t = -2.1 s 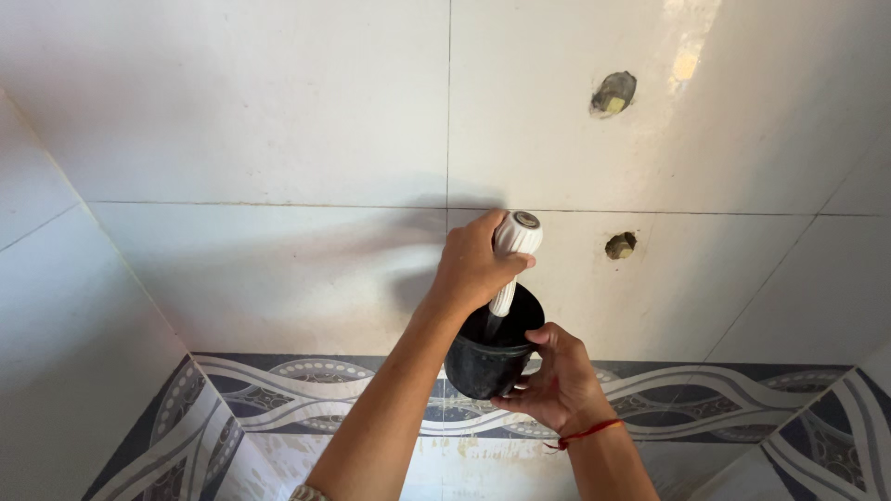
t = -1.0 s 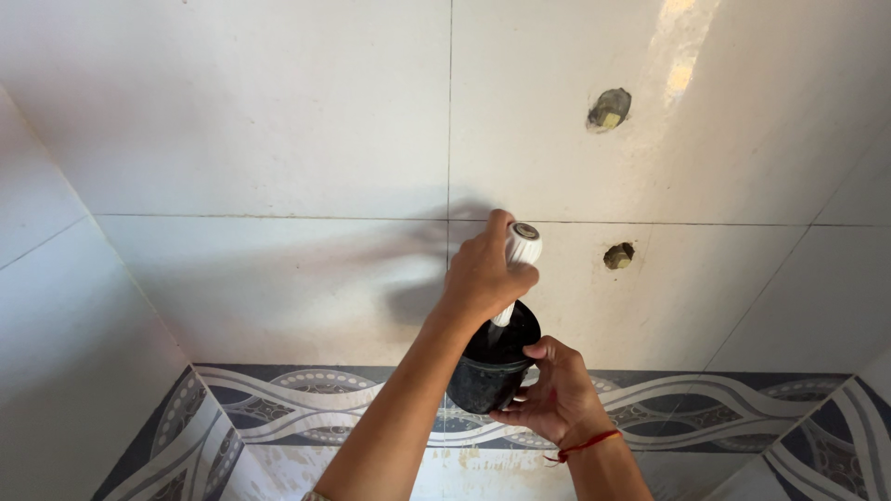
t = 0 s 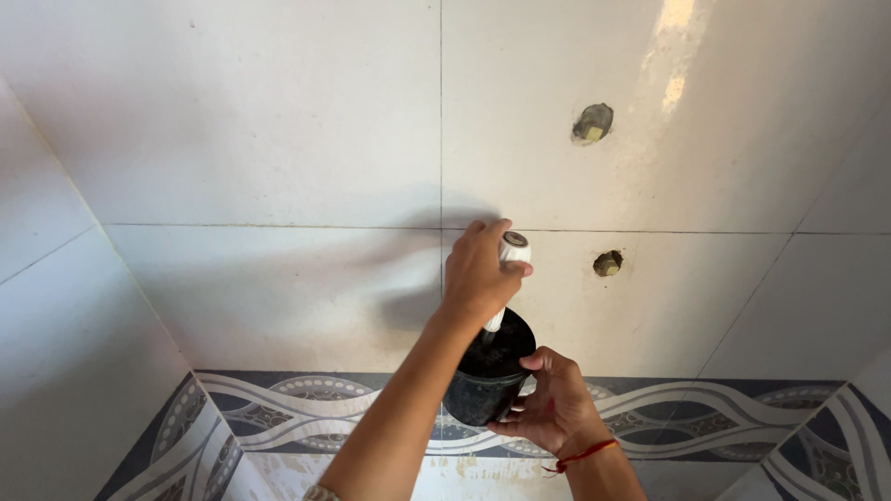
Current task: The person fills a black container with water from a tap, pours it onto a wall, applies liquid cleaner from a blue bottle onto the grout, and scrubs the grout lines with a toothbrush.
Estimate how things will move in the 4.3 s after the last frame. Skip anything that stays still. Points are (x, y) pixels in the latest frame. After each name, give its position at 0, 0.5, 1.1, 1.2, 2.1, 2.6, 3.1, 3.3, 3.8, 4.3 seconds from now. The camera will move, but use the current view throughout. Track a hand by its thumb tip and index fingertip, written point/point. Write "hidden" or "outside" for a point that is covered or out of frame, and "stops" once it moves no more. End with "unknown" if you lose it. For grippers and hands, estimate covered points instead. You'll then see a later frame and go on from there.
black plastic container: (489, 369) (485, 373) (498, 413) (490, 422) outside outside outside outside outside outside
left hand: (530, 266)/(508, 224) (514, 265)/(504, 235) (466, 360)/(460, 373) (461, 391)/(456, 389) outside outside (384, 489)/(395, 495) (352, 458)/(363, 462) outside outside
right hand: (524, 356)/(509, 355) (531, 368)/(517, 369) (549, 418)/(533, 415) (538, 427)/(515, 424) outside outside outside outside outside outside

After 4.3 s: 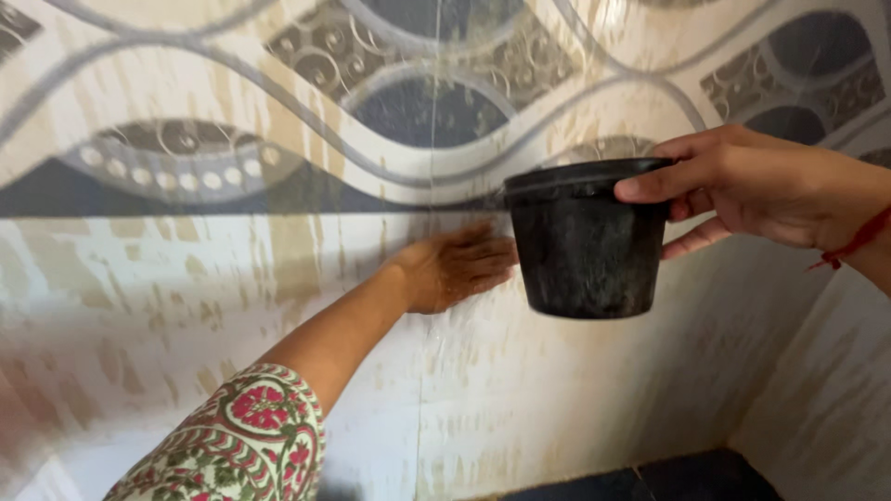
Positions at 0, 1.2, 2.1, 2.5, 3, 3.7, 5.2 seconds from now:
black plastic container: (588, 238) outside outside stops
left hand: (472, 278)/(511, 255) outside outside outside outside outside outside
right hand: (616, 193)/(635, 206) outside outside outside (542, 481)/(535, 465) (537, 475)/(534, 469) (527, 474)/(525, 468)

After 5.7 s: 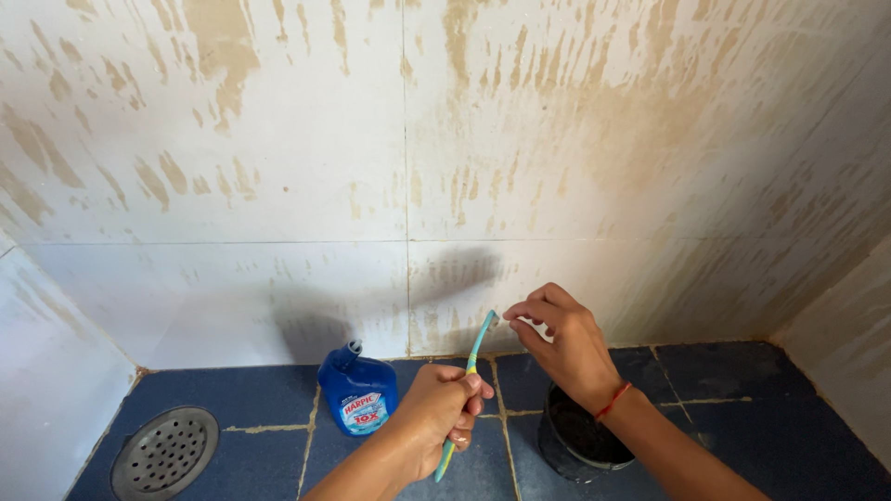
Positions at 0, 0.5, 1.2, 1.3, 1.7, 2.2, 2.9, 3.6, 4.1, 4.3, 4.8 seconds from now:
teal and yellow toothbrush: (465, 390) (458, 380) (436, 394) (439, 396) (461, 394) (376, 370) (256, 388) (325, 348) (409, 378) (417, 377) (418, 379)
blue cleaner bottle: (358, 392) (358, 392) (358, 392) (358, 392) (358, 392) (358, 392) (292, 409) (376, 374) (535, 398) (537, 407) (526, 397)
left hand: (476, 375)/(484, 399) (465, 361)/(482, 383) (437, 384)/(456, 385) (440, 384)/(459, 389) (466, 388)/(475, 383) (379, 377)/(386, 386) (310, 379)/(280, 376) (364, 351)/(358, 340) (416, 378)/(421, 390) stops
right hand: (515, 324)/(511, 316) (511, 327)/(507, 318) (562, 426)/(562, 432) (555, 423)/(553, 426) (523, 379)/(512, 392) (445, 392)/(437, 381) (282, 416)/(327, 392) (427, 357)/(423, 350) (529, 386)/(557, 366) (534, 407)/(554, 362) (530, 399)/(546, 345)

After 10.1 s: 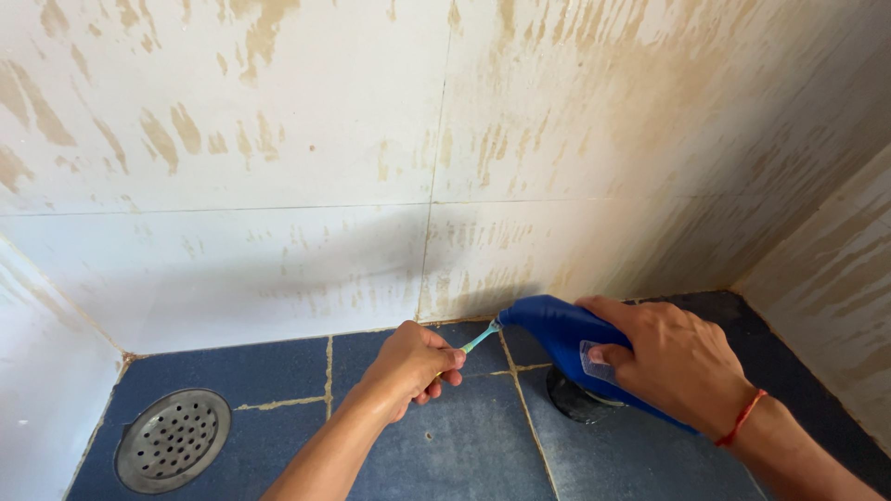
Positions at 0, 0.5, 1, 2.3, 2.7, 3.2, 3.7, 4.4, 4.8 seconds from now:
teal and yellow toothbrush: (452, 358) (451, 357) (451, 357) (448, 356) (448, 355) (448, 356) (443, 346) (440, 330) (432, 296)
blue cleaner bottle: (588, 354) (588, 357) (589, 357) (585, 351) (583, 352) (586, 355) (581, 345) (534, 379) (531, 398)
left hand: (461, 358)/(456, 367) (460, 357)/(455, 366) (458, 357)/(453, 366) (454, 357)/(448, 367) (455, 356)/(449, 367) (455, 356)/(448, 365) (450, 344)/(449, 358) (440, 328)/(454, 330) (422, 301)/(428, 297)
right hand: (583, 354)/(580, 308) (582, 358)/(582, 313) (588, 355)/(583, 315) (581, 349)/(580, 306) (575, 352)/(575, 308) (578, 354)/(575, 310) (595, 343)/(601, 294) (541, 391)/(563, 365) (546, 408)/(564, 380)

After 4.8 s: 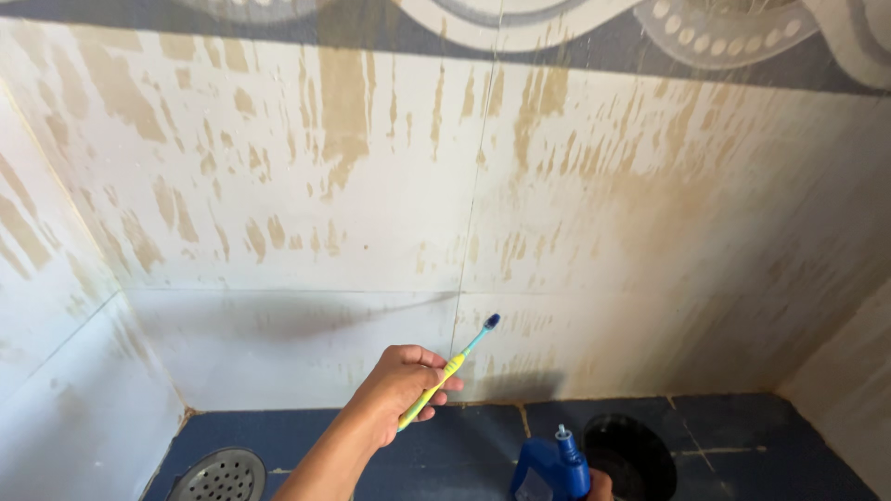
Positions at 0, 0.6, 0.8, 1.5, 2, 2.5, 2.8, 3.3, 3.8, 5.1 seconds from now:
teal and yellow toothbrush: (448, 372) (504, 242) (551, 184) (579, 165) (528, 187) (514, 187) (525, 189) (499, 198) (563, 219) (453, 185)
blue cleaner bottle: (551, 472) (550, 442) hidden hidden hidden hidden hidden hidden hidden hidden
left hand: (440, 376)/(446, 371) (485, 240)/(486, 241) (530, 176)/(520, 181) (481, 108)/(462, 118) (413, 122)/(408, 138) (405, 147)/(407, 157) (402, 140)/(408, 153) (403, 151)/(424, 160) (433, 126)/(431, 143) (410, 87)/(418, 99)
right hand: (565, 483)/(583, 457) (567, 349)/(566, 336) (557, 234)/(535, 215) (585, 166)/(560, 167) (514, 192)/(502, 194) (520, 204)/(513, 193) (514, 211)/(505, 205) (524, 202)/(516, 201) (548, 233)/(544, 230) (459, 198)/(447, 198)

